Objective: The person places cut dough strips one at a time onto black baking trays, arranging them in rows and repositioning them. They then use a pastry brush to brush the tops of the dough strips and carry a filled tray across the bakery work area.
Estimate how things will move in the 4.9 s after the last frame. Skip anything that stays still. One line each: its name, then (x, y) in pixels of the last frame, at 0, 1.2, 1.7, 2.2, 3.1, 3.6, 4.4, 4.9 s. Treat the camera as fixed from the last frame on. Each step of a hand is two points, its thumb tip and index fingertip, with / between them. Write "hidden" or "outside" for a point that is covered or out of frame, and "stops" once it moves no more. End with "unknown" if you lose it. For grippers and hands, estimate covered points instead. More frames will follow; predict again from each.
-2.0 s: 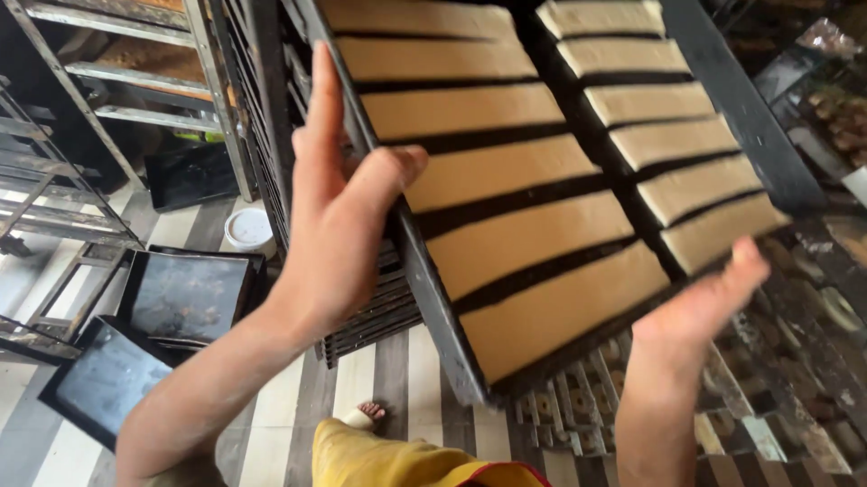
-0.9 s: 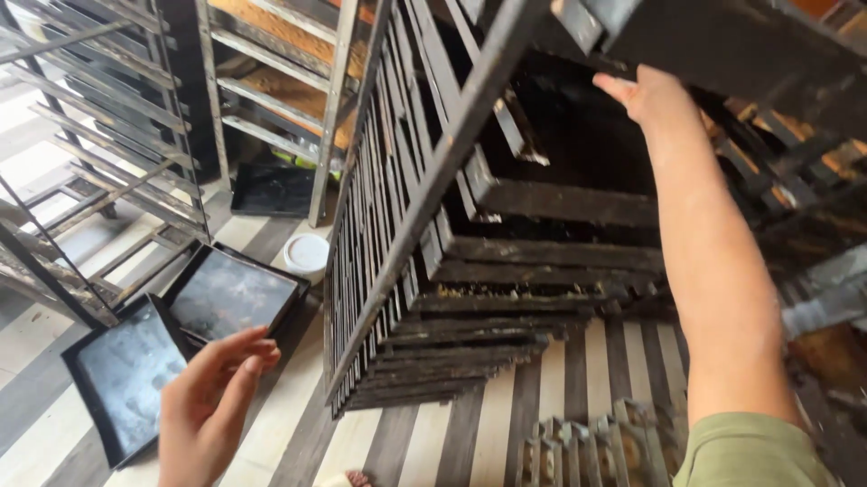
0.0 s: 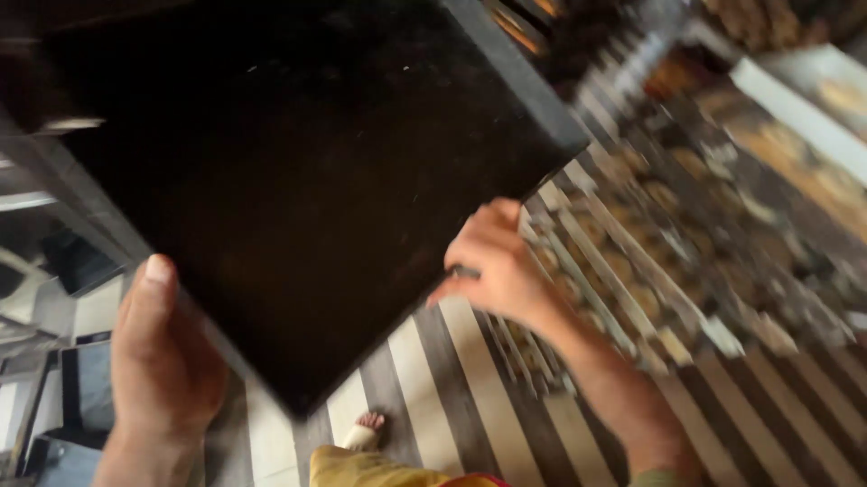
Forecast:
black baking tray: (312, 169) hidden outside outside outside outside stops
right hand: (426, 301)/(458, 267) outside outside outside outside outside outside outside

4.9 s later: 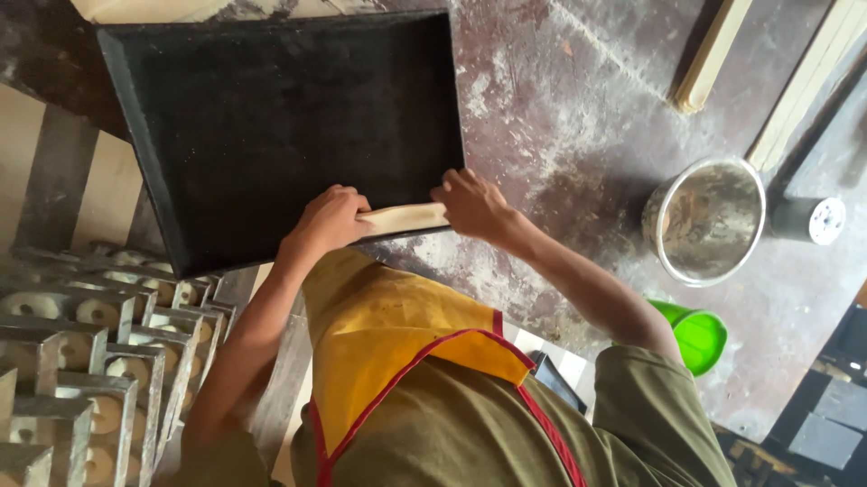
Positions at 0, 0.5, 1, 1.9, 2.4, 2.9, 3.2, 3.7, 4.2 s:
dough strip: hidden hidden hidden hidden hidden hidden (398, 118) (388, 79) (385, 65)
left hand: (371, 225)/(365, 213) (362, 189)/(359, 191) (360, 182)/(348, 175) (337, 119)/(334, 127) (337, 125)/(335, 117) (338, 110)/(338, 113) (338, 95)/(338, 98) (341, 72)/(316, 31) (337, 63)/(311, 31)
right hand: (448, 213)/(434, 195) (440, 200)/(438, 182) (447, 173)/(451, 164) (445, 116)/(445, 111) (438, 112)/(438, 112) (441, 115)/(442, 111) (438, 107)/(441, 99) (431, 67)/(433, 45) (422, 61)/(424, 39)

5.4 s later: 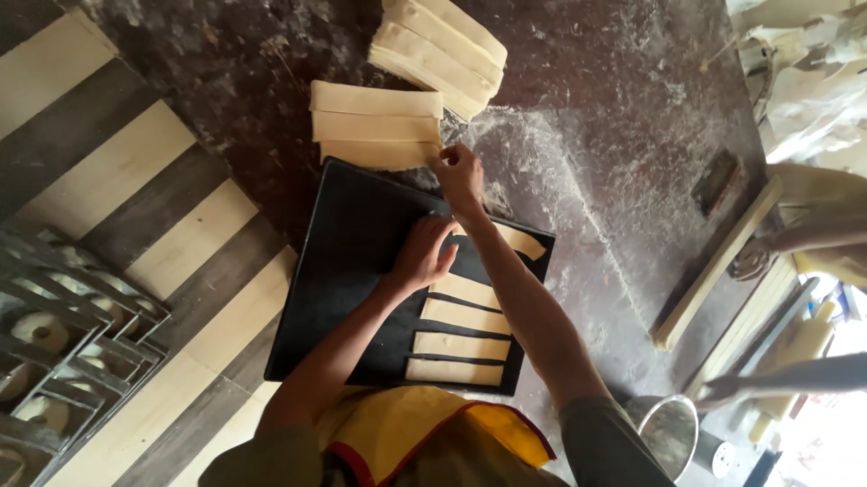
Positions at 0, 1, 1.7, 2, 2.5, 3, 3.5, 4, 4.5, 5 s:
black baking tray: (406, 287) (406, 287) (406, 287) (406, 287) (406, 287) (406, 287) (426, 294) (454, 314) (460, 308) (484, 302)
dough strip: (512, 239) (483, 228) (483, 228) (498, 230) (522, 238) (577, 299) stops
dough strip: (382, 154) (495, 256) (508, 264) (509, 265) (509, 265) (507, 268) (549, 306) stops
left hand: (454, 248)/(455, 224) (456, 249)/(454, 246) (478, 256)/(475, 236) (482, 238)/(486, 218) (478, 235)/(482, 219) (483, 277)/(486, 255) (323, 266)/(331, 226) (381, 258)/(393, 220) (394, 244)/(406, 206) (331, 144)/(322, 120)
right hand: (433, 158)/(445, 155) (536, 248)/(532, 241) (532, 283)/(543, 261) (544, 259)/(549, 240) (549, 255)/(544, 238) (536, 291)/(548, 266) (548, 309)/(561, 286) (446, 141)/(441, 138) (412, 127)/(410, 125) (395, 128)/(400, 106)

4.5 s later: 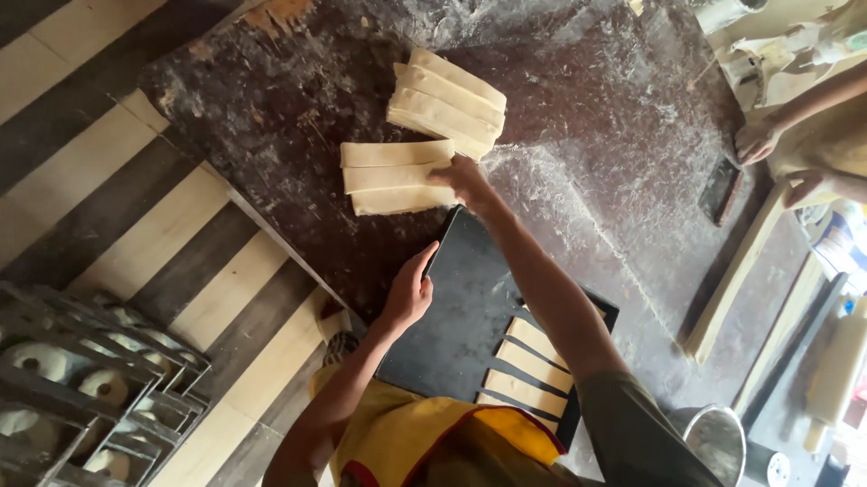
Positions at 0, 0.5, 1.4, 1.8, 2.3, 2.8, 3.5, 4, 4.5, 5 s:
black baking tray: (490, 331) (513, 327) stops
dough strip: hidden hidden hidden (424, 354) (410, 352) (405, 364) stops
dough strip: (397, 177) (398, 180) (416, 338) hidden hidden hidden hidden hidden hidden (443, 251)
left hand: (425, 277)/(434, 242) (367, 195)/(358, 176) (441, 354)/(434, 338) (434, 365)/(431, 352) (449, 369)/(442, 360) (443, 344)/(440, 332) (461, 328)/(459, 316) (455, 303)/(454, 297) (491, 288)/(487, 281) (481, 261)/(476, 261)
right hand: (432, 172)/(429, 170) (419, 175)/(420, 156) (488, 368)/(485, 356) (482, 388)/(484, 371) (480, 399)/(477, 371) (494, 376)/(493, 359) (486, 366)/(491, 353) (500, 339)/(509, 333) (500, 320)/(511, 303) (523, 298)/(527, 293)

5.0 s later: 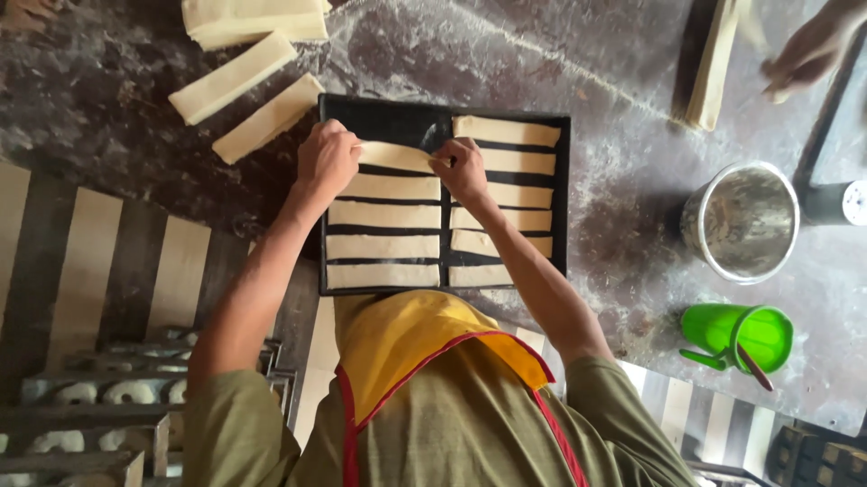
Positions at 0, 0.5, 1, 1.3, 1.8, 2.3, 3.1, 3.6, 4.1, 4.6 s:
black baking tray: (444, 198) (444, 198) (444, 198) (444, 198) (451, 189) (514, 209) (519, 206) (519, 206) (513, 210) (509, 213)
red-handled pastry brush: (753, 367) (753, 367) (753, 367) (753, 367) (753, 367) (753, 367) (758, 348) (772, 387) (776, 430) (583, 191)
dough strip: hidden (401, 156) (391, 155) (390, 155) (457, 170) stops
dough strip: (396, 157) (393, 131) stops
left hand: (359, 146)/(356, 149) (364, 164)/(362, 137) (359, 163)/(351, 139) (366, 165)/(357, 136) (334, 173)/(347, 139) (419, 186)/(427, 142) (529, 286)/(541, 262) (440, 193)/(445, 176) (417, 186)/(410, 174) (413, 183)/(407, 165)
right hand: (433, 161)/(438, 154) (428, 167)/(432, 144) (434, 155)/(432, 138) (423, 164)/(427, 142) (717, 310)/(735, 307) (774, 406)/(798, 426) (768, 350)/(768, 349) (783, 412)/(785, 413) (766, 477)/(764, 466) (595, 208)/(592, 201)

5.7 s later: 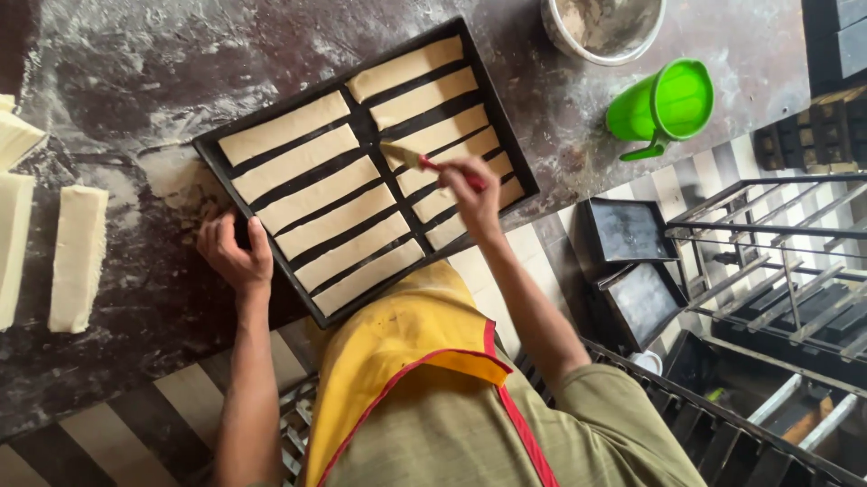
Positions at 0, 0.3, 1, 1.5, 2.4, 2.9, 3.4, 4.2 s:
red-handled pastry brush: (427, 164) (477, 180) (488, 223) (492, 189) (369, 261) (370, 293) (501, 214) (696, 123)
left hand: (256, 218)/(240, 210) (254, 217)/(238, 209) (257, 217)/(241, 208) (253, 218)/(238, 209) (247, 220)/(231, 210) (255, 217)/(239, 207) (259, 220)/(246, 223) (274, 227)/(258, 221)
right hand: (459, 164)/(452, 162) (485, 183)/(479, 179) (508, 215)/(502, 208) (503, 200)/(499, 194) (387, 269)/(381, 264) (371, 294)/(363, 290) (530, 210)/(524, 207) (727, 134)/(721, 137)

